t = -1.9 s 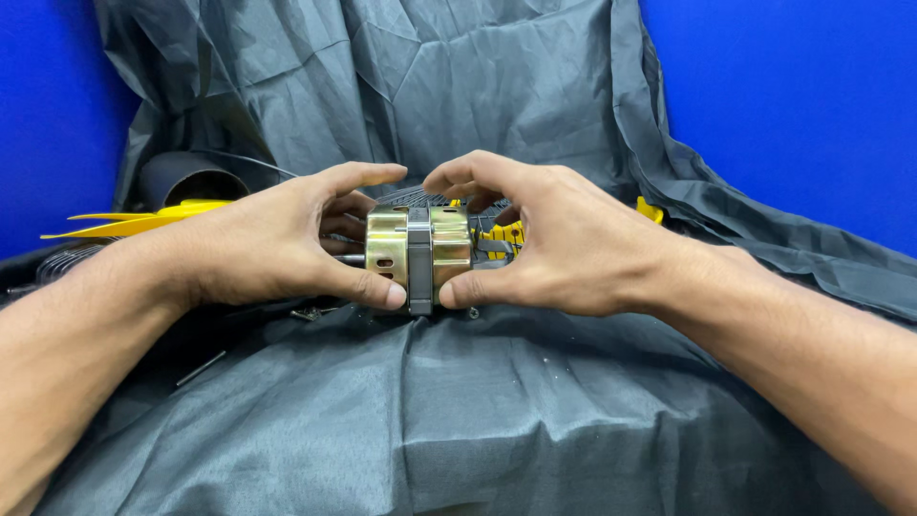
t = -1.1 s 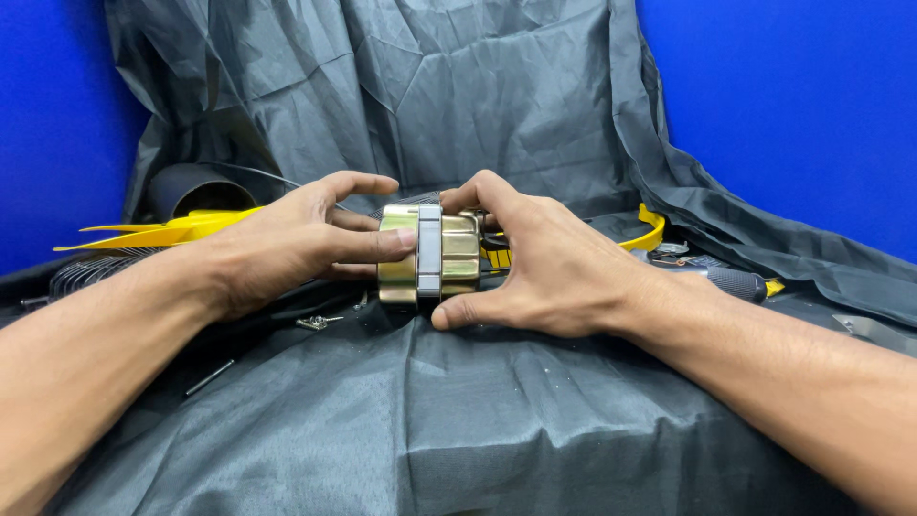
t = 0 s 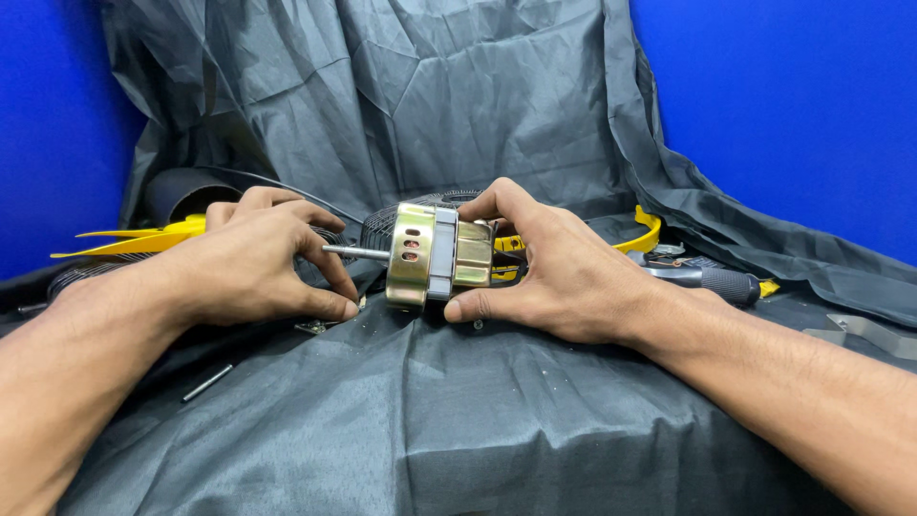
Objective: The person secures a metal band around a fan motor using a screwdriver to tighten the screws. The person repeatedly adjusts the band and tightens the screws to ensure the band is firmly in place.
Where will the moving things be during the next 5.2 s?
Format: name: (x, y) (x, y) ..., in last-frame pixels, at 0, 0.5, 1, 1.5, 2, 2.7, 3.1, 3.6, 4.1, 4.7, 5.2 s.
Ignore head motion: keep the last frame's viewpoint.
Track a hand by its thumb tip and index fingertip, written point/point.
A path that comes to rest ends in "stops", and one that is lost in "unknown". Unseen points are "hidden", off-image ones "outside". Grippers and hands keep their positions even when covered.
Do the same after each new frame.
small silver nut: hidden hidden hidden hidden (400, 186) (391, 199) (407, 208) (411, 214) stops
left hand: (347, 323)/(349, 297) (347, 284)/(336, 271) (352, 191)/(348, 193) (354, 166)/(354, 190) (392, 189)/(391, 190) (388, 196)/(405, 209) (398, 208)/(401, 209) (400, 219)/(402, 210) (385, 216)/(398, 208) (400, 213)/(394, 210) (400, 213)/(407, 184)
right hand: (451, 318)/(468, 216) (449, 318)/(469, 218) (447, 318)/(457, 218) (445, 318)/(452, 220) (446, 317)/(451, 221) (446, 319)/(452, 221) (445, 319)/(449, 222) stops

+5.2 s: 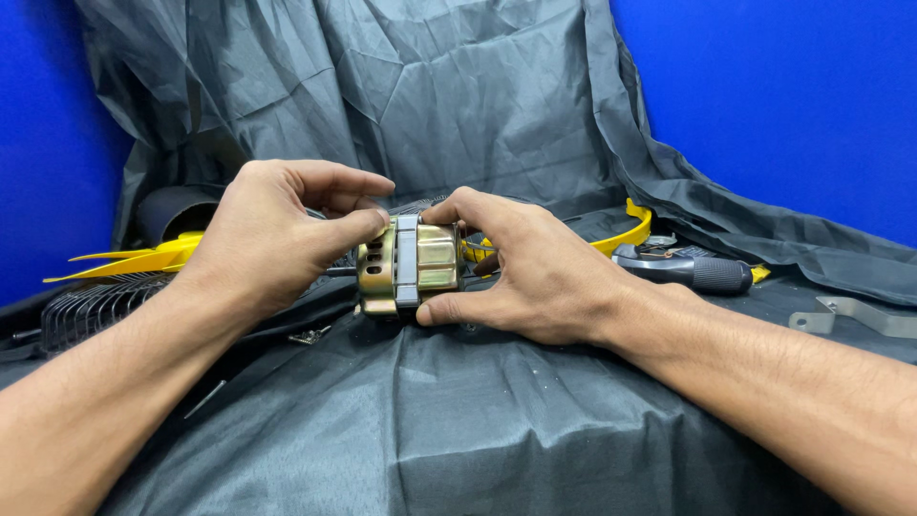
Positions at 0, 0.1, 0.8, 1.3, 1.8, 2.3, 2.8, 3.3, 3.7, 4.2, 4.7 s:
left hand: (380, 219)/(386, 190) (378, 217)/(384, 187) (378, 218)/(366, 179) (376, 214)/(368, 176) (384, 220)/(339, 166) (386, 212)/(337, 159) (376, 217)/(364, 186) (374, 215)/(370, 181) (376, 209)/(376, 181) (383, 209)/(378, 184) (378, 205)/(383, 183)

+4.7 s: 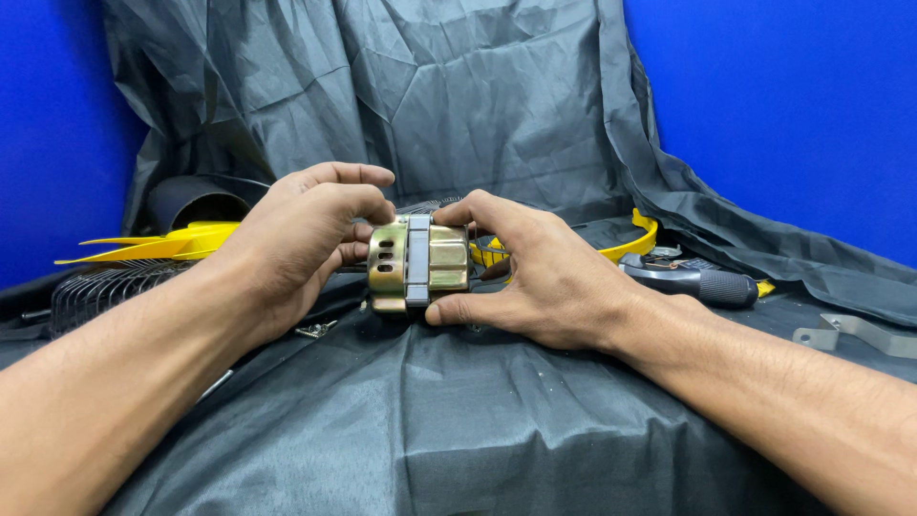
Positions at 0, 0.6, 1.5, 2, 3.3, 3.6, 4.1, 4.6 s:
left hand: (391, 202)/(396, 181) (393, 205)/(392, 210) (398, 210)/(397, 209) (402, 207)/(402, 209) (400, 209)/(403, 210) (392, 218)/(400, 206) (395, 224)/(382, 216) (400, 224)/(403, 220)

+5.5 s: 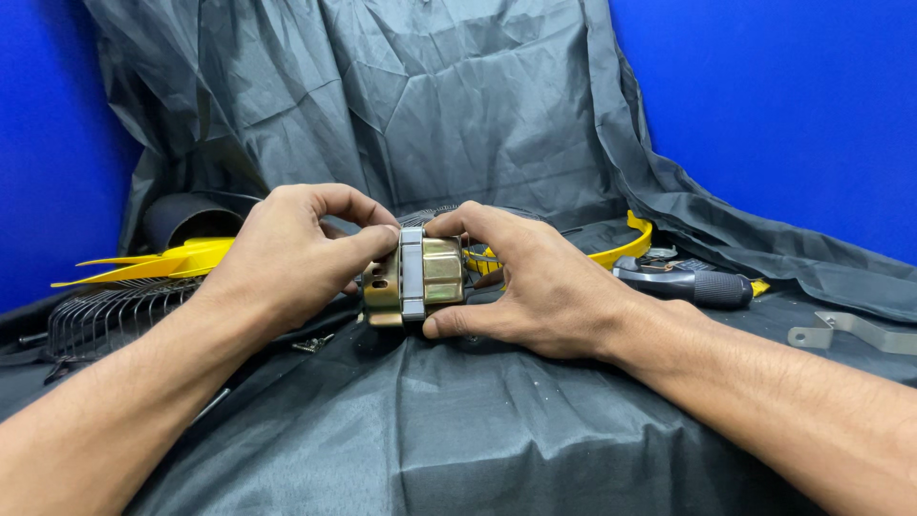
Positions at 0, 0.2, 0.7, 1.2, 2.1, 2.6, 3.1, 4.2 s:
black-handled screwdriver: (675, 282) (675, 282) (675, 282) (675, 282) (628, 281) (606, 235) (580, 234) (565, 238)
right hand: (431, 335)/(428, 240) (432, 333)/(429, 240) (431, 331)/(426, 232) (428, 297)/(428, 234) (603, 298)/(610, 266) (586, 250)/(579, 225) (552, 254)/(536, 219) (558, 258)/(542, 218)

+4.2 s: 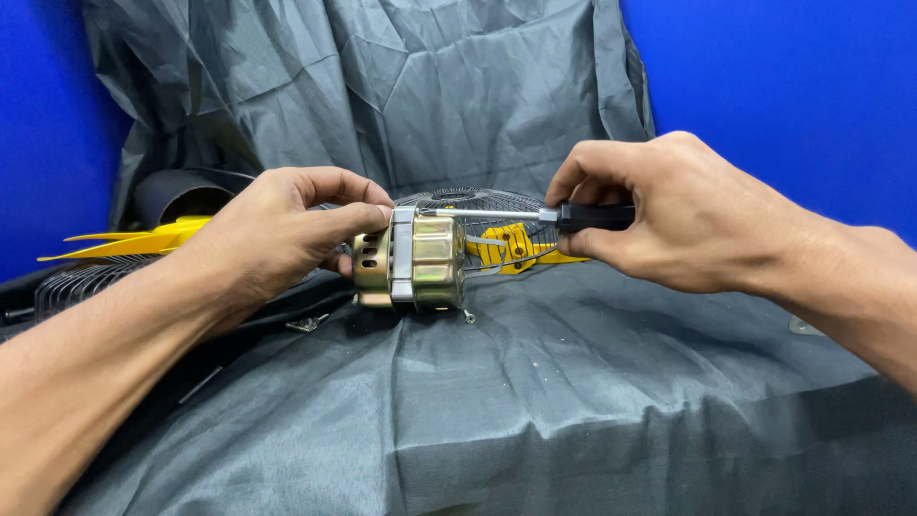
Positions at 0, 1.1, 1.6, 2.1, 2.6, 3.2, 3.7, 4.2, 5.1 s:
black-handled screwdriver: (577, 216) (573, 212) (575, 209) (575, 213) (574, 217) (573, 201) (567, 207) (564, 192) (610, 204)
right hand: (568, 242)/(551, 200) (552, 235)/(560, 220) (556, 246)/(556, 207) (537, 259)/(544, 194) (534, 251)/(539, 216) (551, 238)/(562, 195) (557, 236)/(565, 187) (543, 220)/(559, 180) (592, 216)/(610, 230)

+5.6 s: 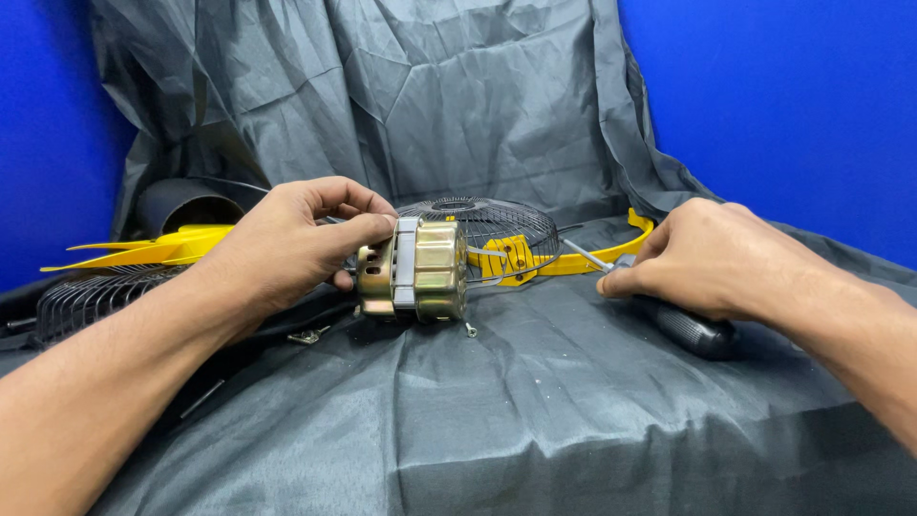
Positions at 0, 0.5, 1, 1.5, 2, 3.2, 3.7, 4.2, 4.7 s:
brass-colored fan motor: (410, 269) (411, 268) (410, 265) (409, 265) (422, 271) (465, 219) (468, 225) (457, 251) (458, 253)
left hand: (395, 220)/(392, 229) (390, 223)/(394, 230) (388, 215)/(397, 225) (383, 217)/(398, 221) (374, 202)/(402, 197) (355, 306)/(342, 170) (289, 320)/(325, 275) (243, 304)/(319, 264) (221, 301)/(239, 241)
right hand: (606, 292)/(647, 272) (599, 283)/(653, 268) (444, 328)/(428, 200) (436, 322)/(429, 215) (443, 267)/(443, 227) (492, 185)/(473, 202) (495, 194)/(470, 211) (479, 220)/(475, 229) (482, 224)/(473, 229)

